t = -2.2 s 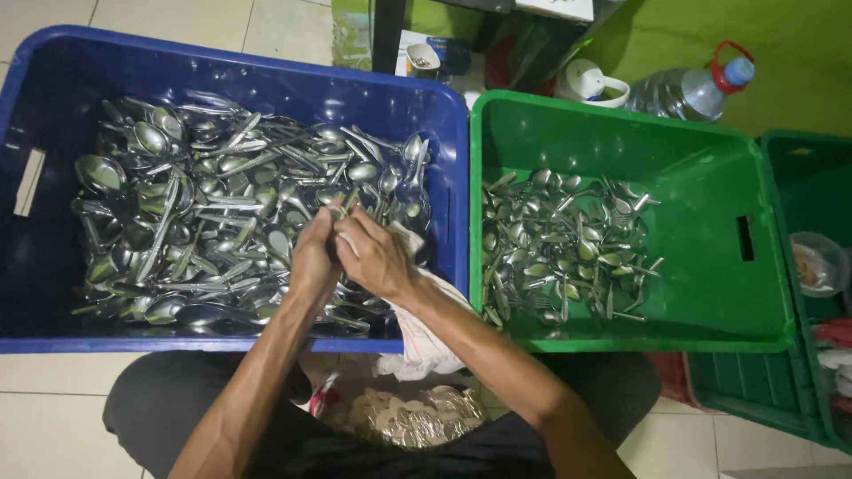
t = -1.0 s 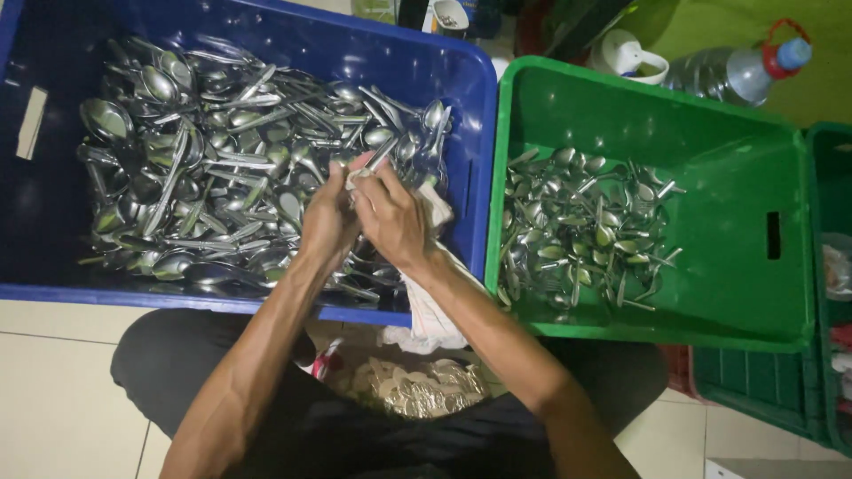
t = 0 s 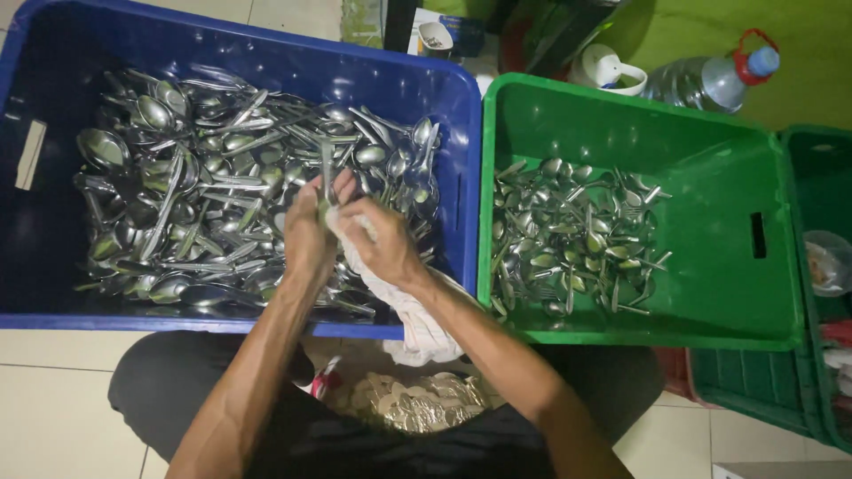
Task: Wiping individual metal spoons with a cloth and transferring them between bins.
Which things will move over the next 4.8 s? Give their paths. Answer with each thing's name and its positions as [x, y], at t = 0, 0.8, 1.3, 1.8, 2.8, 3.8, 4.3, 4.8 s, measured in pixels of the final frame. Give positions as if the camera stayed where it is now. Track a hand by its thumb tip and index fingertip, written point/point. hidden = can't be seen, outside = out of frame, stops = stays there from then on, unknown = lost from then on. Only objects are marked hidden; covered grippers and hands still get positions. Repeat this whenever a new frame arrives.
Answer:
white striped cloth: [409, 306] [414, 296] [408, 291] [399, 311] [414, 318] [403, 309] [415, 272] [415, 317]
small bunch of metal spoons: [328, 189] [364, 215] [371, 208] [314, 183] [332, 200] [333, 213] [372, 213] [340, 181]
left hand: [304, 184]/[331, 168] [363, 219]/[367, 218] [369, 211]/[384, 211] [300, 178]/[318, 154] [303, 171]/[338, 163] [328, 188]/[346, 200] [359, 218]/[370, 219] [326, 194]/[341, 197]
right hand: [345, 222]/[340, 219] [377, 187]/[379, 180] [383, 183]/[379, 174] [348, 218]/[339, 220] [341, 206]/[333, 199] [351, 224]/[347, 227] [415, 165]/[403, 161] [344, 215]/[336, 197]

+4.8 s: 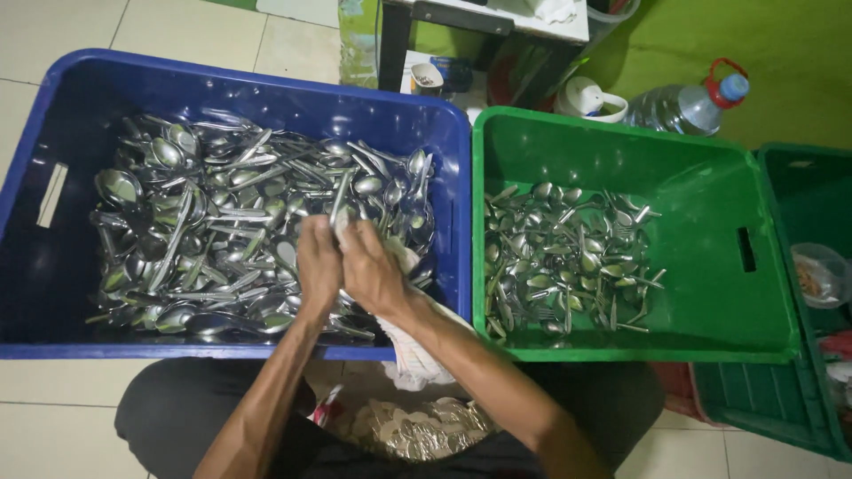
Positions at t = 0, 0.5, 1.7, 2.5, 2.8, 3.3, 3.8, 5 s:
white striped cloth: [414, 339] [410, 344] [397, 306] [401, 319] [402, 320] [398, 306] [418, 313] [418, 297]
small bunch of metal spoons: hidden hidden hidden hidden [293, 148] [256, 217] [352, 211] [354, 216]
left hand: [325, 225]/[339, 227] [326, 213]/[354, 198] [364, 251]/[362, 261] [297, 177]/[299, 180] [295, 152]/[294, 145] [269, 203]/[243, 208] [329, 234]/[345, 251] [339, 239]/[353, 232]
right hand: [343, 244]/[335, 228] [346, 243]/[336, 239] [359, 228]/[372, 209] [358, 237]/[362, 226] [361, 234]/[363, 222] [370, 227]/[372, 208] [383, 198]/[376, 179] [405, 191]/[406, 185]

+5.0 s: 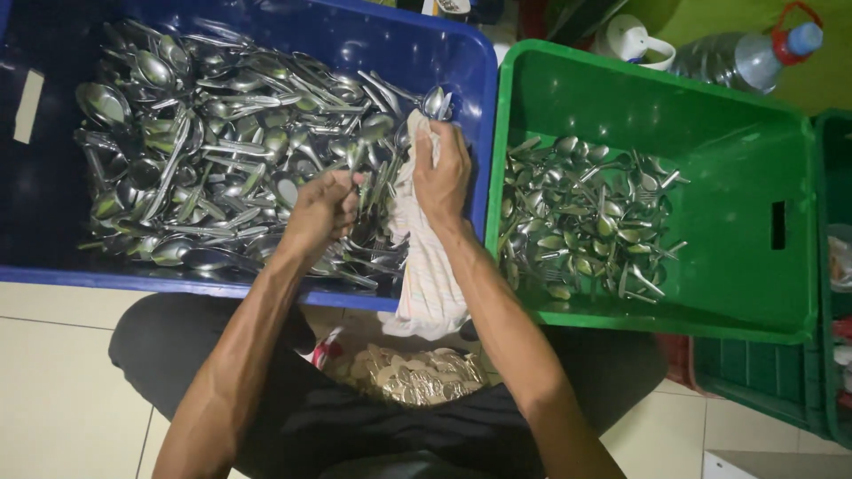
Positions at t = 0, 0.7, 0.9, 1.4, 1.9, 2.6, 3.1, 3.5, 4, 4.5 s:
white striped cloth: [425, 253] [430, 251] [421, 260] [419, 271] [411, 286] [406, 276] [420, 273] [421, 263] [412, 279] [408, 275]
small bunch of metal spoons: [362, 157] [384, 166] [384, 171] [356, 175] [317, 185] [325, 145] [372, 168] [369, 161] [346, 174] [320, 179]
left hand: [344, 182]/[361, 176] [358, 195]/[366, 192] [380, 205]/[373, 192] [348, 145]/[382, 145] [253, 113]/[306, 110] [332, 154]/[353, 148] [358, 184]/[374, 201] [354, 186]/[363, 188] [349, 158]/[359, 173] [285, 130]/[301, 153]
right hand: [421, 134]/[424, 127] [427, 129]/[423, 127] [389, 152]/[397, 152] [345, 193]/[356, 201] [358, 202]/[351, 202] [333, 183]/[350, 212] [387, 152]/[384, 137] [398, 138]/[392, 134] [347, 196]/[355, 216] [356, 201]/[368, 224]

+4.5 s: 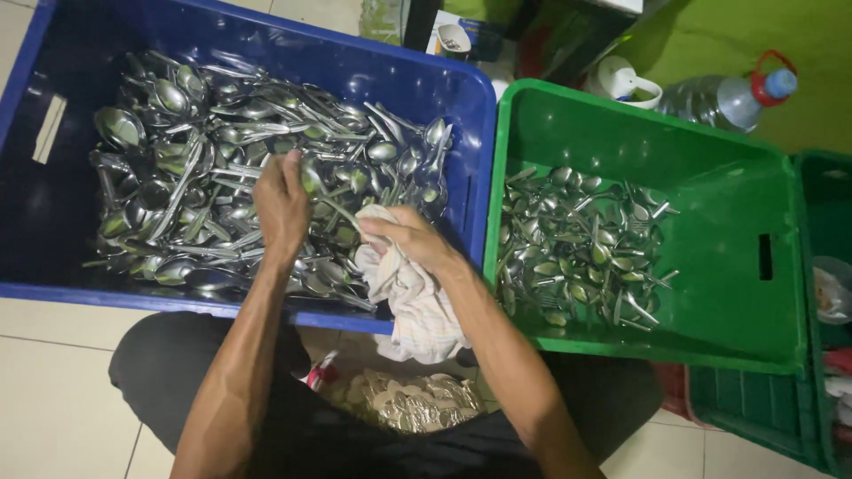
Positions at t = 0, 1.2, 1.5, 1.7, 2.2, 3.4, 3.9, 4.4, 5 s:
white striped cloth: [410, 293] [415, 299] [417, 300] [414, 299] [415, 301] [425, 284] [425, 281] [414, 283] [411, 299]
small bunch of metal spoons: hidden hidden hidden hidden [315, 130] [374, 192] [379, 188] [391, 175] [345, 185]
left hand: [296, 153]/[309, 175] [331, 179]/[329, 185] [326, 153]/[331, 141] [349, 142]/[353, 129] [323, 155]/[320, 131] [368, 208]/[369, 215] [364, 207]/[366, 212] [378, 204]/[377, 200] [349, 165]/[338, 175]
right hand: [361, 221]/[372, 243] [371, 218]/[385, 226] [368, 229]/[383, 230] [367, 231]/[382, 231] [365, 232]/[379, 228] [389, 172]/[391, 171] [410, 157]/[415, 153] [370, 185]/[374, 195] [369, 199]/[360, 170]

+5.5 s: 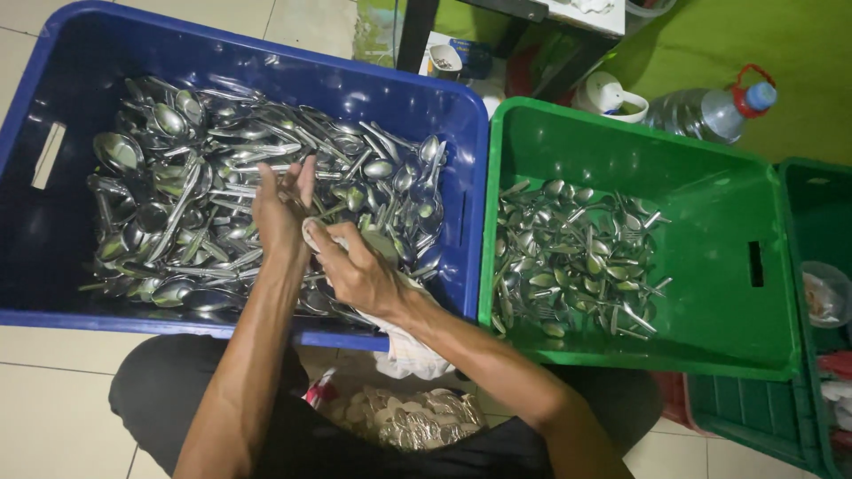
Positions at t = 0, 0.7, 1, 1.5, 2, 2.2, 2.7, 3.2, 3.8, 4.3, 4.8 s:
white striped cloth: [406, 333] [407, 308] [409, 308] [412, 318] [404, 313] [406, 317] [409, 324] [403, 319] [397, 319] [397, 305] [403, 326]
small bunch of metal spoons: [302, 213] [371, 225] [358, 222] [352, 243] [347, 227] [353, 232] [349, 212] [335, 214] [321, 213] [310, 227] [354, 210]
left hand: [256, 169]/[276, 174] [370, 198]/[376, 169] [341, 187]/[366, 175] [353, 200]/[376, 179] [349, 198]/[347, 200] [327, 188]/[347, 178] [331, 183]/[375, 197] [312, 184]/[334, 177] [302, 169]/[324, 165] [282, 164]/[318, 170] [353, 178]/[372, 201]
right hand: [315, 249]/[303, 220] [384, 198]/[379, 187] [368, 201]/[355, 189] [358, 213]/[345, 209] [350, 222]/[351, 209] [352, 234]/[352, 237] [354, 226]/[346, 221] [346, 242]/[342, 234] [343, 254]/[334, 246] [383, 210]/[376, 209] [353, 214]/[350, 208]

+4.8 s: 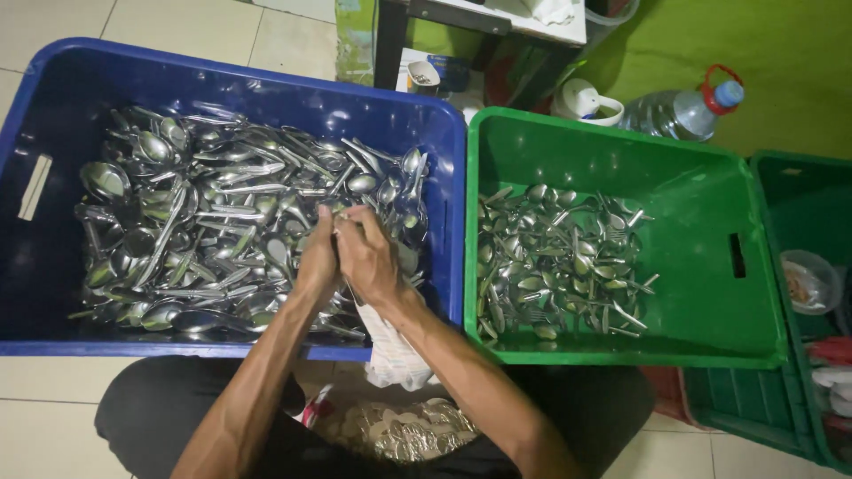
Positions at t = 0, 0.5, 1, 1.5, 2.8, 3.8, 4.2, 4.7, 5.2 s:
white striped cloth: [394, 335] [398, 319] [395, 331] [390, 314] [394, 325] [390, 331] [396, 334] [392, 306] [392, 299]
small bunch of metal spoons: [339, 224] [310, 215] [302, 218] [326, 241] [350, 229] [319, 233] [404, 169] hidden hidden
left hand: [335, 192]/[356, 214] [271, 190]/[280, 198] [268, 197]/[262, 211] [319, 213]/[325, 207] [341, 218]/[359, 214] [305, 205]/[316, 202] [353, 195]/[359, 172] [362, 244]/[355, 255] [315, 238]/[302, 214]
right hand: [339, 227]/[335, 222] [351, 232]/[361, 237] [333, 240]/[341, 225] [368, 218]/[357, 207] [359, 218]/[354, 209] [328, 263]/[325, 255] [339, 286]/[351, 257] [361, 224]/[363, 209] [375, 216]/[394, 205]

